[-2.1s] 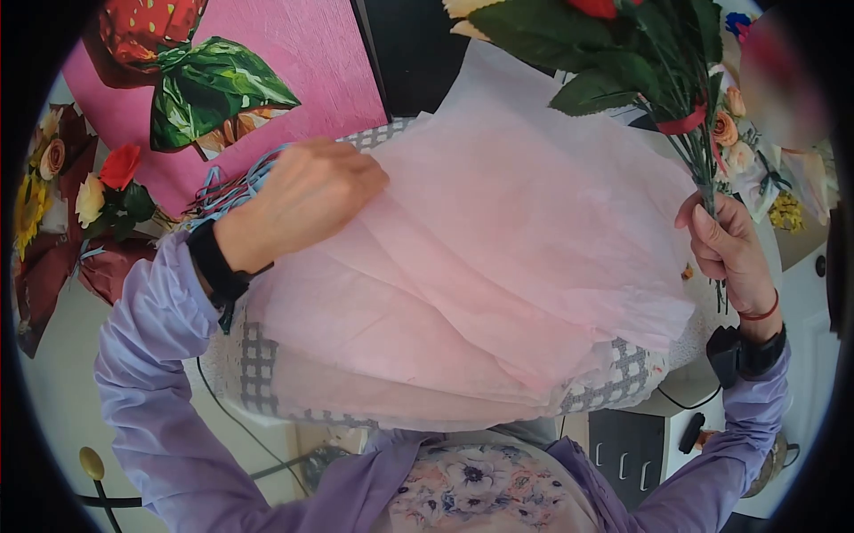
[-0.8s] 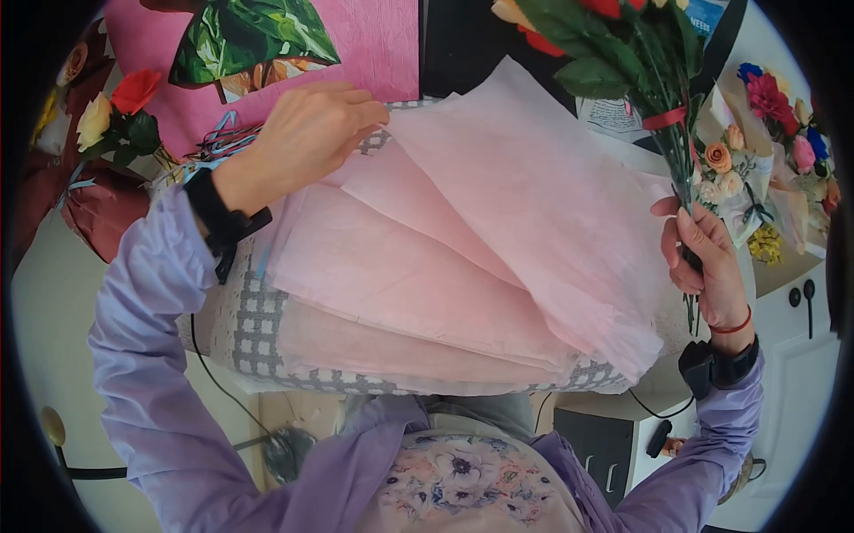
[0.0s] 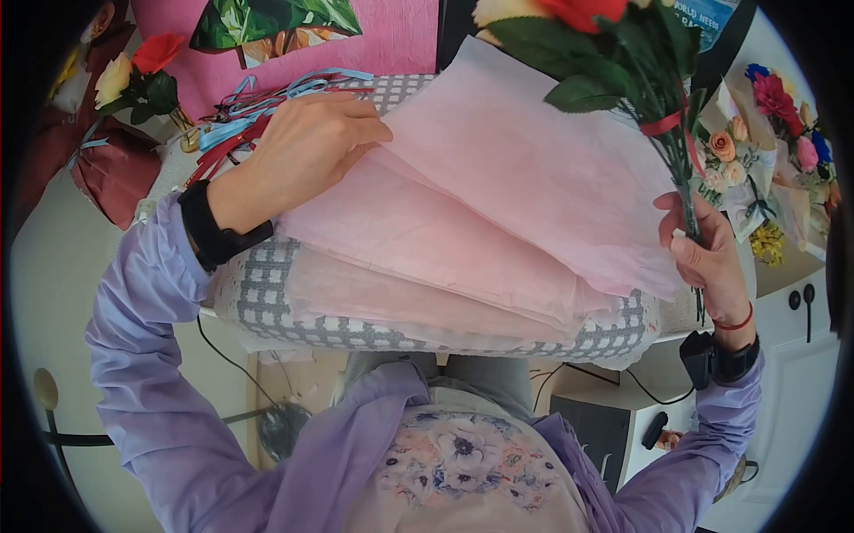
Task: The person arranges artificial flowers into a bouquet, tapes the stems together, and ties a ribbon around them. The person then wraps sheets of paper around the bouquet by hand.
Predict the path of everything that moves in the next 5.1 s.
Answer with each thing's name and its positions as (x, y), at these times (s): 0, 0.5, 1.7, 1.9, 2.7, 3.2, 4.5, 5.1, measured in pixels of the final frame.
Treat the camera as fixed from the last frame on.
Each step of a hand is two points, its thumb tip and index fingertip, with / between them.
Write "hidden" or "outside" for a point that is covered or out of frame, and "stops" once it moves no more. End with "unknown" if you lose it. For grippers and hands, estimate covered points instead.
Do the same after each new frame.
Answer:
artificial rose bouquet with red ribbon: (640, 77) (591, 106) (621, 86) (604, 89) (647, 74) (632, 67) (640, 36) (644, 37)
pale pink wrapping paper sheet: (534, 167) (543, 188) (543, 161) (532, 164) (486, 176) (497, 161) stops
pale pink wrapping paper sheet: (440, 193) (440, 193) (440, 193) (475, 202) (435, 269) (429, 243) stops
left hand: (360, 143)/(376, 133) (379, 123)/(385, 115) (377, 151)/(402, 107) (370, 155)/(384, 134) (275, 249)/(295, 233) (415, 63)/(403, 60) (423, 50)/(421, 52) (426, 40)/(419, 46)
right hand: (674, 233)/(663, 204) (627, 269)/(632, 235) (640, 218)/(644, 212) (627, 231)/(635, 212) (674, 216)/(676, 199) (659, 177)/(660, 153) (667, 138)/(664, 123) (666, 132)/(663, 114)

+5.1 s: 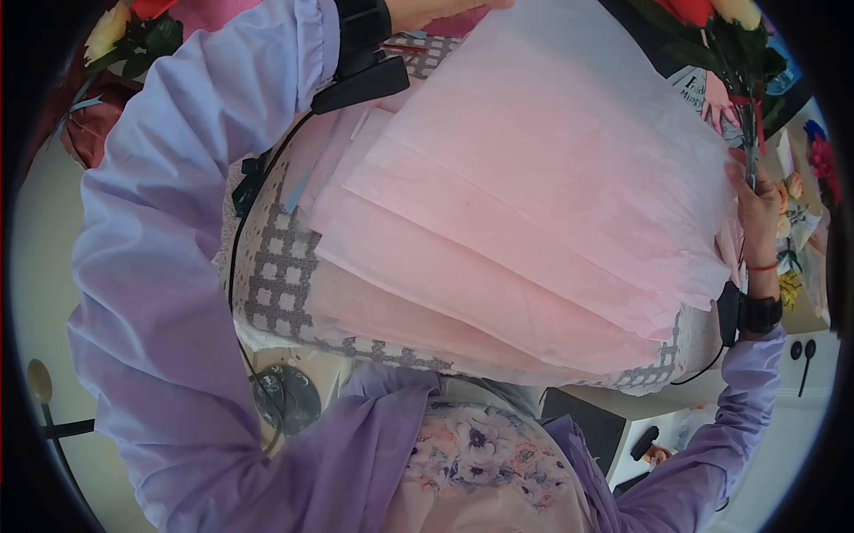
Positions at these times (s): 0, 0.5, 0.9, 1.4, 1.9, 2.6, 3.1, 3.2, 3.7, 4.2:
artificial rose bouquet with red ribbon: (731, 67) (721, 74) (712, 81) (699, 92) (694, 79) (675, 71) (655, 85) (668, 76) (695, 66) (716, 48)
pale pink wrapping paper sheet: (560, 153) (546, 169) (533, 183) (515, 204) (527, 222) (527, 210) (518, 227) (516, 219) (546, 189) (537, 159)

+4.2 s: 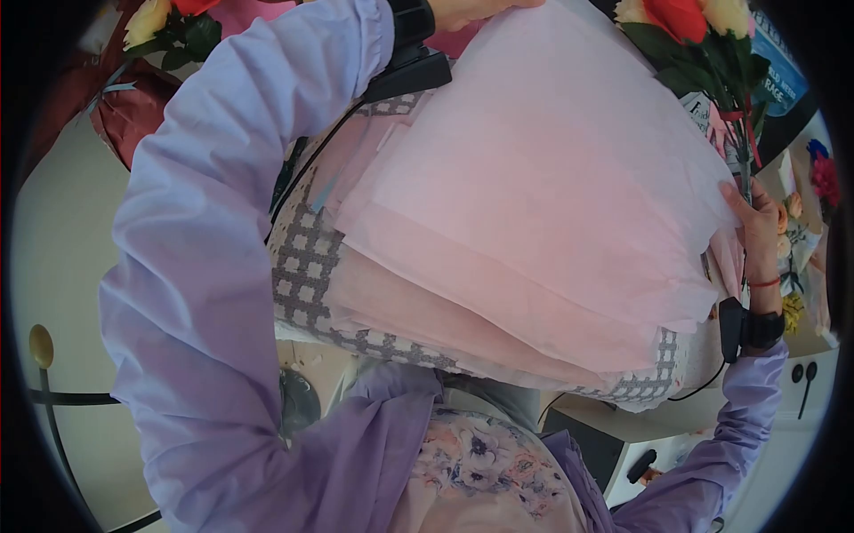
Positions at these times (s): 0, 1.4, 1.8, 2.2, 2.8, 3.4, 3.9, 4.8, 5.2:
artificial rose bouquet with red ribbon: (714, 73) (704, 106) (673, 143) (581, 92) (535, 152) (537, 148) (537, 148) (551, 145) (562, 143)
pale pink wrapping paper sheet: (547, 180) (574, 162) (546, 170) (554, 194) (576, 231) (607, 232) (578, 249) (576, 247) (571, 239)
pale pink wrapping paper sheet: (494, 293) (494, 293) (494, 293) (494, 293) (494, 293) (494, 293) (510, 285) (497, 277) (507, 265)
left hand: (543, 3)/(546, 15) (515, 53)/(510, 53) (509, 53)/(500, 65) (507, 46)/(502, 60) (488, 29)/(499, 47) outside (501, 375)/(542, 359) (382, 282)/(412, 264) (372, 273)/(397, 254)
right hand: (726, 189)/(727, 179) (739, 230)/(728, 248) (711, 256)/(697, 267) (684, 232)/(675, 241) (643, 257)/(642, 250) (704, 247)/(710, 216) (683, 197)/(677, 187) (629, 303)/(638, 273) (651, 262)/(655, 247)

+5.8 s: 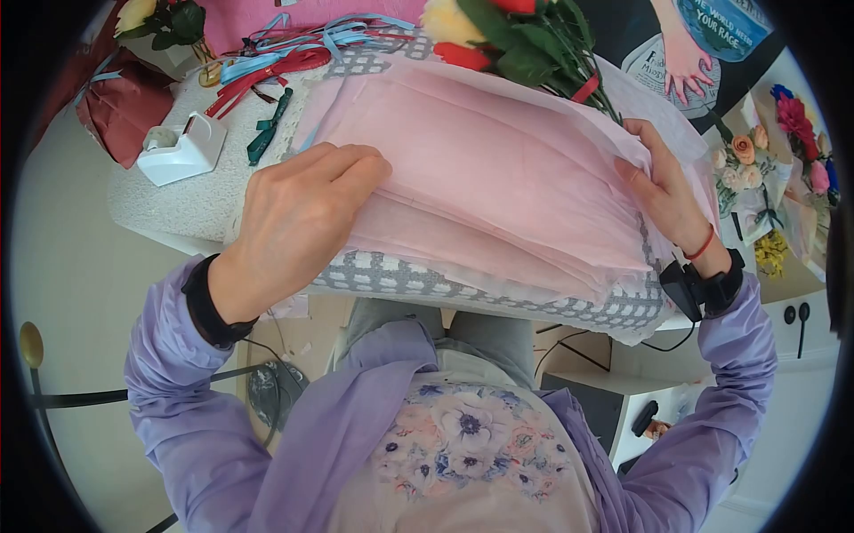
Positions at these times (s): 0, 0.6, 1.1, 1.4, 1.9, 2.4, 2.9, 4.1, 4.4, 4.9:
artificial rose bouquet with red ribbon: (547, 51) (538, 64) (539, 67) (531, 72) (513, 103) (521, 105) (535, 100) (535, 100) (546, 95) (538, 93)
pale pink wrapping paper sheet: (534, 127) (529, 137) (524, 137) (525, 148) (538, 174) (541, 182) (535, 187) (566, 171) (578, 174) (591, 166)
pale pink wrapping paper sheet: (487, 187) (483, 190) (482, 201) (476, 204) (492, 224) hidden hidden (500, 207) stops
left hand: (349, 187)/(375, 167) (343, 191)/(362, 170) (339, 231)/(364, 202) (344, 230)/(361, 202) (355, 207)/(367, 183) (395, 230)/(411, 163) (384, 227)/(405, 170) (575, 295)/(580, 242) (622, 231)/(623, 217) (627, 209)/(631, 202)
right hand: (623, 164)/(621, 130) (618, 175)/(618, 128) (618, 178)/(619, 128) (604, 196)/(611, 128) (614, 206)/(610, 167) (636, 254)/(637, 236) (657, 285)/(658, 269) (641, 222)/(636, 208) (640, 219)/(631, 215) (626, 208)/(625, 196)

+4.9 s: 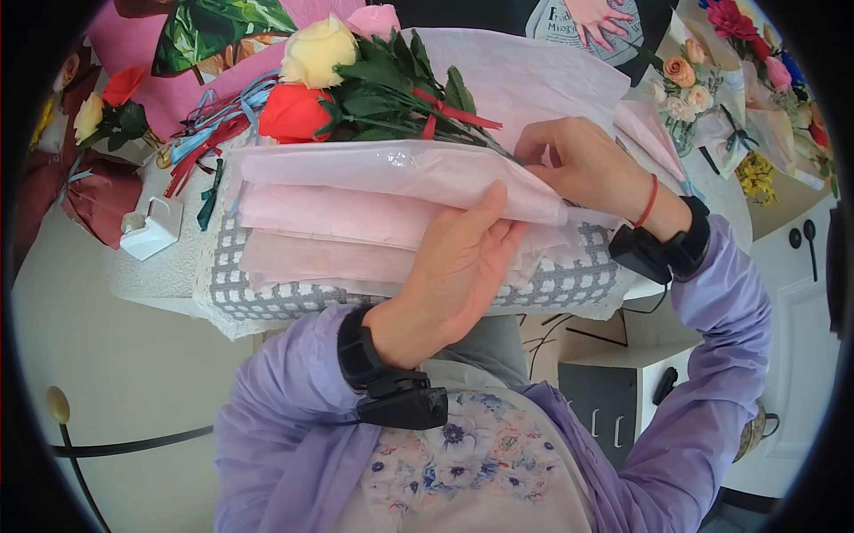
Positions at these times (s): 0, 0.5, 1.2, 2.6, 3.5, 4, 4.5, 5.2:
artificial rose bouquet with red ribbon: (387, 100) (369, 110) (365, 122) (298, 108) (220, 75) (292, 89) (329, 125) (300, 53)
pale pink wrapping paper sheet: (467, 147) (437, 150) (460, 153) (513, 128) (485, 6) (489, 84) (532, 222) (496, 191)
pale pink wrapping paper sheet: (354, 213) (354, 213) (354, 213) (354, 213) (464, 230) (445, 221) stops
left hand: (497, 178)/(518, 168) (493, 173)/(519, 169) (510, 185)/(522, 170) (450, 165)/(489, 157) (315, 107)/(391, 37) (350, 143)/(408, 90) (424, 264)/(445, 249) (398, 275)/(407, 245)
right hand: (530, 176)/(531, 164) (526, 175)/(521, 165) (539, 190)/(531, 172) (661, 153)/(660, 114) (532, 250)/(526, 247) (577, 178)/(565, 179) (648, 111)/(604, 100) (653, 113)/(603, 123)

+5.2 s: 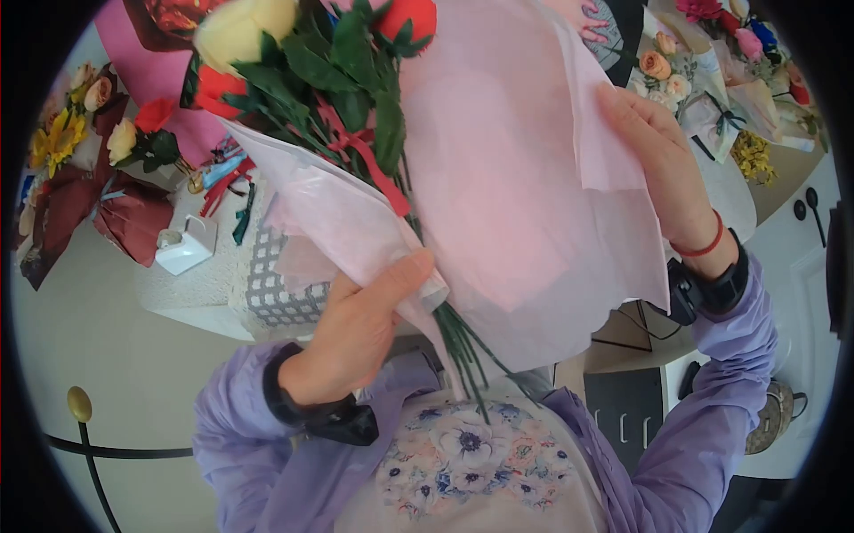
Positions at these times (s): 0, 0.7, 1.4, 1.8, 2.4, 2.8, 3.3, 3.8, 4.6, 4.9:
artificial rose bouquet with red ribbon: (327, 87) hidden outside outside hidden hidden (299, 130) (314, 137) (327, 114) (349, 116)
pale pink wrapping paper sheet: (487, 180) outside hidden hidden outside outside (443, 107) (448, 139) stops
left hand: (416, 254)/(422, 233) outside (331, 36)/(342, 2) (342, 41)/(342, 14) outside outside (418, 166)/(427, 161) (416, 184)/(435, 180) (403, 183)/(427, 173) (404, 183)/(427, 173)
right hand: (603, 100)/(569, 118) outside outside outside outside outside (472, 216)/(476, 199) (474, 224)/(466, 212) (476, 171)/(460, 171) (490, 182)/(482, 168)

